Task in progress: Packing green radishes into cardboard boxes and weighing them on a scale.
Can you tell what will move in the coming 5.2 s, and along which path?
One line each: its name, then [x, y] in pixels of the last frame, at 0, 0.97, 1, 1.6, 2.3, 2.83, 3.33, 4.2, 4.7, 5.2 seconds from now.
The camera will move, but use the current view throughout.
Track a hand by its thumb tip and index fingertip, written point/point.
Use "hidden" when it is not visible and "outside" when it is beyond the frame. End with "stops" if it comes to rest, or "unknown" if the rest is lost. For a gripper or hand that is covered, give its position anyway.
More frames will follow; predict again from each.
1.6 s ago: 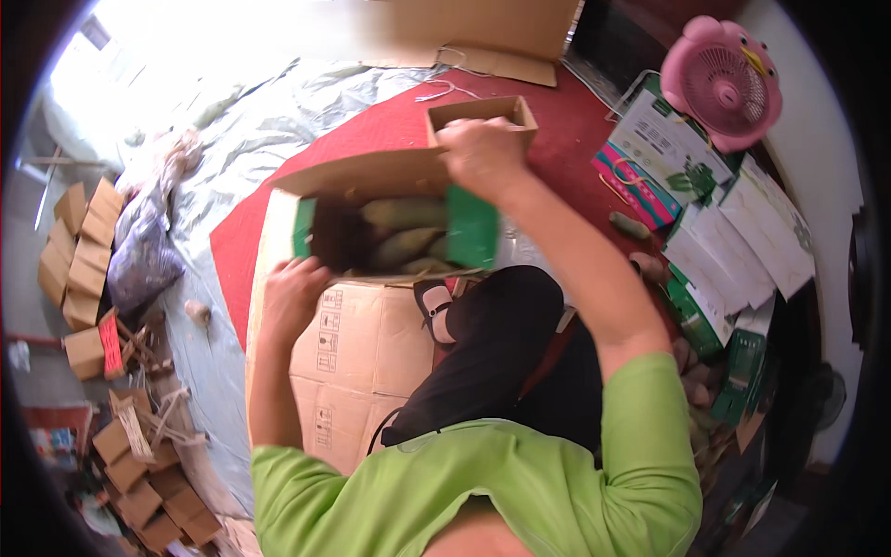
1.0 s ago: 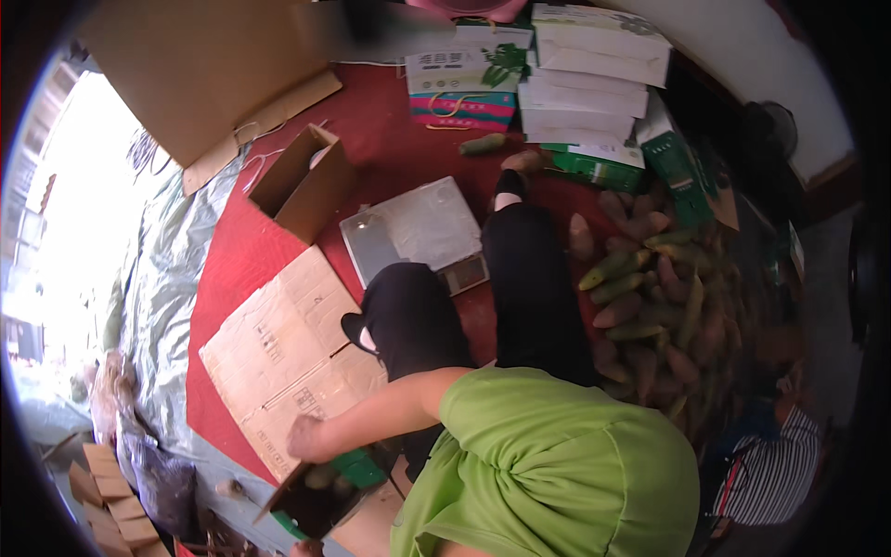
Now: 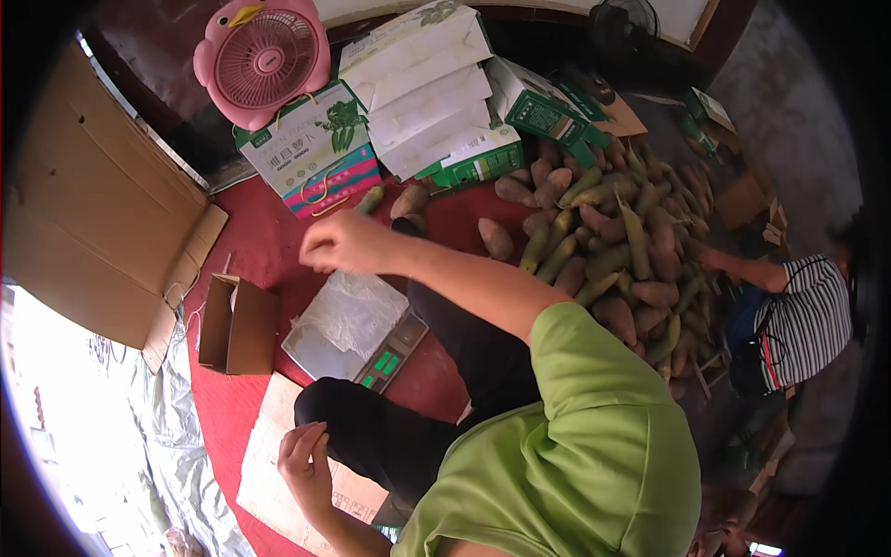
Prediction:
white and green radish gift box with yellow handles: [540, 107] [540, 107] [540, 107] [542, 101] [533, 104] [538, 109] [533, 115] [556, 101] [581, 149] [546, 219]
left hand: [320, 437]/[318, 429] [359, 342]/[360, 335] [358, 342]/[360, 335] [359, 348]/[359, 343] [359, 350]/[359, 345] [358, 355]/[358, 351] [347, 371]/[348, 367] [359, 373]/[359, 373] stops
right hand: [309, 259]/[310, 260] [518, 135]/[523, 130] [522, 133]/[527, 129] [515, 118]/[521, 100] [540, 119]/[541, 120] [561, 144]/[564, 143] [583, 171]/[590, 169] [621, 138]/[620, 137] [649, 212]/[648, 203] [579, 324]/[572, 312]

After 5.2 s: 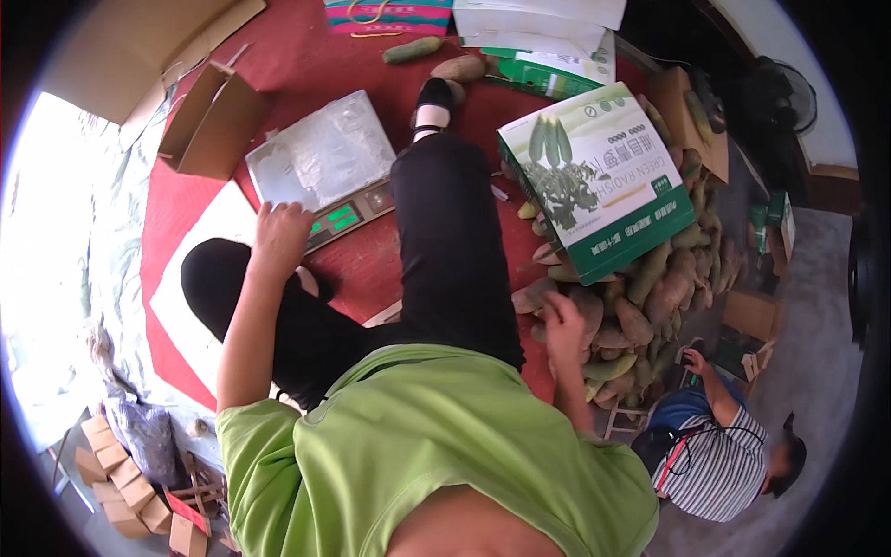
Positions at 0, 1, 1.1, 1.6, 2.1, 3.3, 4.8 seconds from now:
white and green radish gift box with yellow handles: [596, 178] [596, 178] [596, 178] [596, 178] [587, 180] [435, 10] [276, 138]
left hand: [301, 226]/[304, 225] [334, 197]/[331, 185] [309, 206]/[309, 196] [295, 221]/[297, 204] [301, 227]/[301, 210] [292, 200]/[292, 177] [260, 206]/[246, 171]
right hand: [554, 305]/[556, 289] [337, 146]/[336, 120] [489, 123]/[492, 102] [591, 257]/[587, 268] [572, 227]/[571, 222] outside [475, 63]/[467, 54]

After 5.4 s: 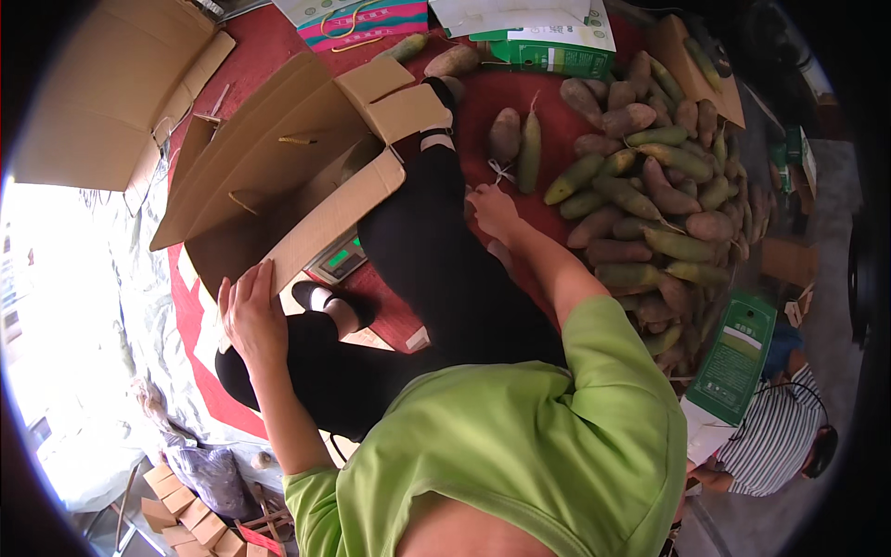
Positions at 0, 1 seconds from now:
plump green radish: [471, 207] [346, 161]
right hand: [477, 208]/[470, 202] [490, 235]/[492, 219]

